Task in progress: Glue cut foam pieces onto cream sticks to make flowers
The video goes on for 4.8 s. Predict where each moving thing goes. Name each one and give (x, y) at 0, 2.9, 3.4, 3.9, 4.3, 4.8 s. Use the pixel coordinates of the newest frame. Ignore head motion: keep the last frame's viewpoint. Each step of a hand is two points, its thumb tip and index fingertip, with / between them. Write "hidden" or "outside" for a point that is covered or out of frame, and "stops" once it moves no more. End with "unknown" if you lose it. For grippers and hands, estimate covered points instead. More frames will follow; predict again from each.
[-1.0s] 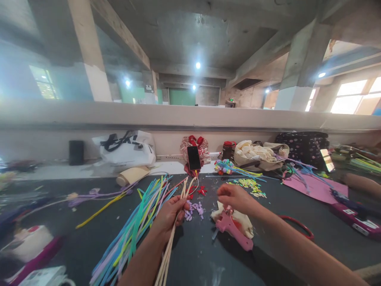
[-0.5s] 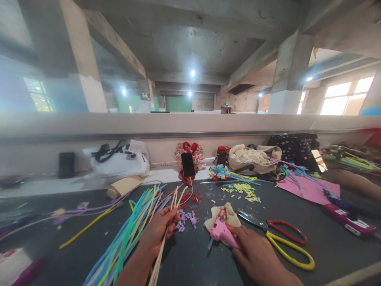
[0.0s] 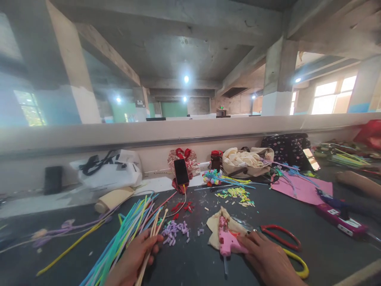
bunch of cream pipe cleaners: (148, 254) (118, 276) stops
left hand: (161, 236)/(161, 232) (123, 257)/(128, 247) (127, 264)/(130, 268) (168, 233)/(172, 232) (157, 232)/(162, 228) (145, 242)/(149, 237)

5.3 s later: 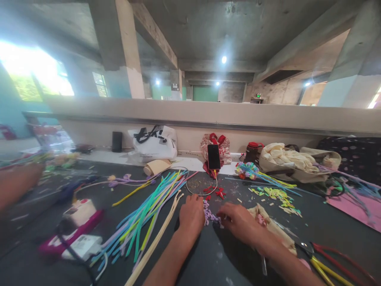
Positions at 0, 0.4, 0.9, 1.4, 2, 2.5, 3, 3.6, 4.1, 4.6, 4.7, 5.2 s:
small red cut pieces: (220, 193) (220, 193) (218, 191) (220, 191) (221, 191) (213, 192) (208, 194) (207, 192) (212, 193) (217, 193) (218, 196) (218, 192)
left hand: (202, 208)/(204, 204) (199, 204)/(202, 202) (194, 203)/(197, 200) (195, 202)/(197, 200) (200, 204)/(201, 197) (195, 197)/(198, 194) (194, 200)/(198, 195) (198, 199)/(202, 188) (197, 201)/(198, 190) (198, 201)/(199, 192) (198, 201)/(199, 192) (201, 201)/(203, 194)
right hand: (227, 220)/(218, 219) (231, 198)/(228, 202) (218, 194)/(218, 191) (220, 189)/(220, 188) (222, 187)/(221, 186) (221, 200)/(219, 202) (213, 194)/(212, 193) (209, 186)/(206, 186) (210, 194)/(210, 195) (221, 192)/(214, 191) (224, 193)/(218, 194) (223, 191)/(219, 192)

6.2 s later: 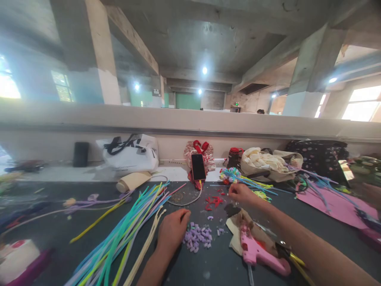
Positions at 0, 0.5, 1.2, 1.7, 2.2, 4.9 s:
left hand: (188, 213)/(190, 216) (187, 213)/(189, 216) (181, 220)/(182, 217) (154, 227)/(154, 226) (157, 214)/(158, 217) unknown
right hand: (228, 194)/(228, 194) (250, 191)/(246, 191) (230, 222)/(226, 225) (219, 235)/(217, 240) (208, 231)/(204, 236) (224, 214)/(224, 217)

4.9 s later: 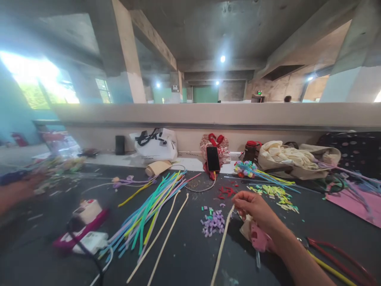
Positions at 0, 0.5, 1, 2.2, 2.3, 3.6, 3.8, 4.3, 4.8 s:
single cream pipe cleaner: (223, 242) (220, 246) (219, 238) (191, 228) (189, 229) (180, 220) stops
bunch of green pipe cleaners: (147, 212) (147, 212) (147, 212) (147, 212) (147, 212) (143, 207) (144, 202) (209, 210) (225, 218)
right hand: (234, 201)/(235, 204) (232, 204)/(232, 207) (232, 204)/(232, 205) (218, 250)/(212, 251) (217, 249)/(211, 247) (221, 230)/(217, 234) (220, 229)/(217, 234) (227, 198)/(223, 203) (225, 201)/(222, 206)

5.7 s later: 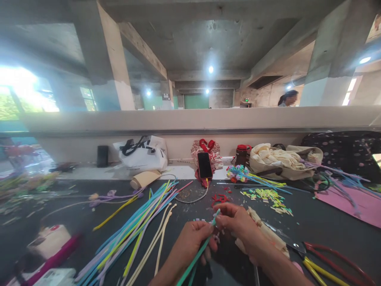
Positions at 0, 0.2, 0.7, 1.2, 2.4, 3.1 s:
left hand: (217, 225)/(217, 240) (215, 224)/(216, 236) (216, 225)/(216, 233) (215, 227)/(217, 235) (218, 226)/(216, 227) (213, 221)/(211, 228)
right hand: (215, 219)/(213, 213) (217, 218)/(214, 215) (215, 214)/(213, 217) (216, 214)/(212, 209) (217, 218)/(215, 221) (216, 210)/(216, 217)

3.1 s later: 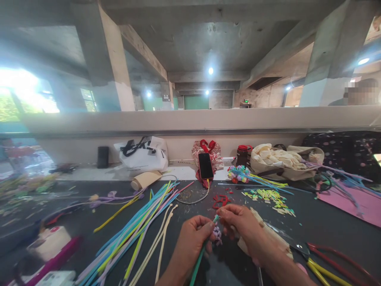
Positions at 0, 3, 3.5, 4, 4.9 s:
scissors with red and yellow handles: (309, 253) (263, 227) (235, 233) (223, 230) (226, 233)
bunch of green pipe cleaners: (201, 252) (190, 236) (187, 239) (189, 245) (188, 260)
left hand: (215, 221)/(212, 229) (200, 214)/(199, 220) (197, 213)/(197, 218) (203, 219)/(201, 226) (211, 232)/(208, 240)
right hand: (218, 211)/(218, 218) (274, 249)/(257, 223) (232, 252)/(229, 230) (220, 242)/(220, 232) (225, 244)/(228, 248)

